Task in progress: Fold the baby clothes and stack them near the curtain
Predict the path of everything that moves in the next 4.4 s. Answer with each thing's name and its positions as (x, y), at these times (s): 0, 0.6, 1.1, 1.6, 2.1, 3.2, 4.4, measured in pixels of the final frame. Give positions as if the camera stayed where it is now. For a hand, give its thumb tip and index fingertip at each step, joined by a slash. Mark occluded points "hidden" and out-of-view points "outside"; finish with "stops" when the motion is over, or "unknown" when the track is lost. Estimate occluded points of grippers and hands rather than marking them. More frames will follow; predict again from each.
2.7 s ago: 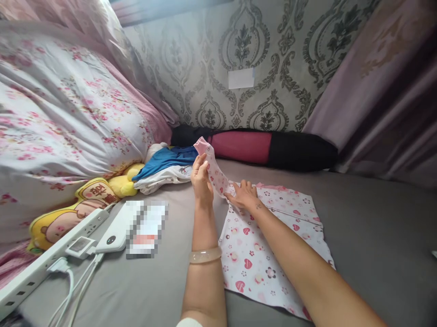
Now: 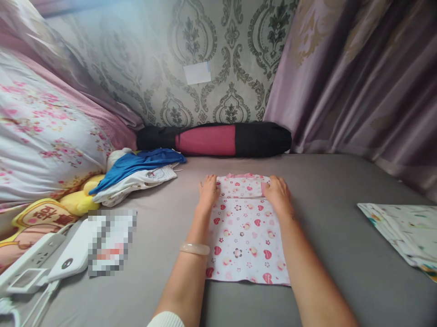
left hand: (214, 190)/(220, 178) (233, 190)/(235, 183) (233, 189)/(227, 181) (224, 184)/(215, 179) (226, 183)/(219, 177) (236, 189)/(234, 182) (232, 214)/(232, 202)
right hand: (266, 184)/(265, 179) (237, 193)/(234, 184) (243, 189)/(247, 181) (253, 188)/(259, 181) (259, 183)/(263, 178) (243, 187)/(245, 179) (250, 228)/(248, 210)

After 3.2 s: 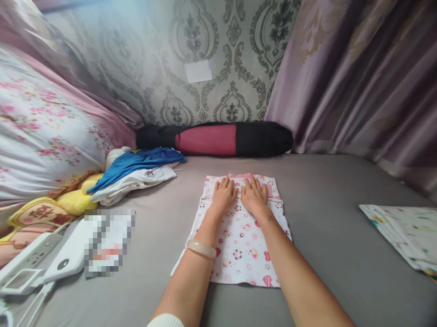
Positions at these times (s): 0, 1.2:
left hand: (237, 189)/(234, 182) (233, 215)/(233, 203)
right hand: (243, 187)/(246, 179) (251, 229)/(249, 211)

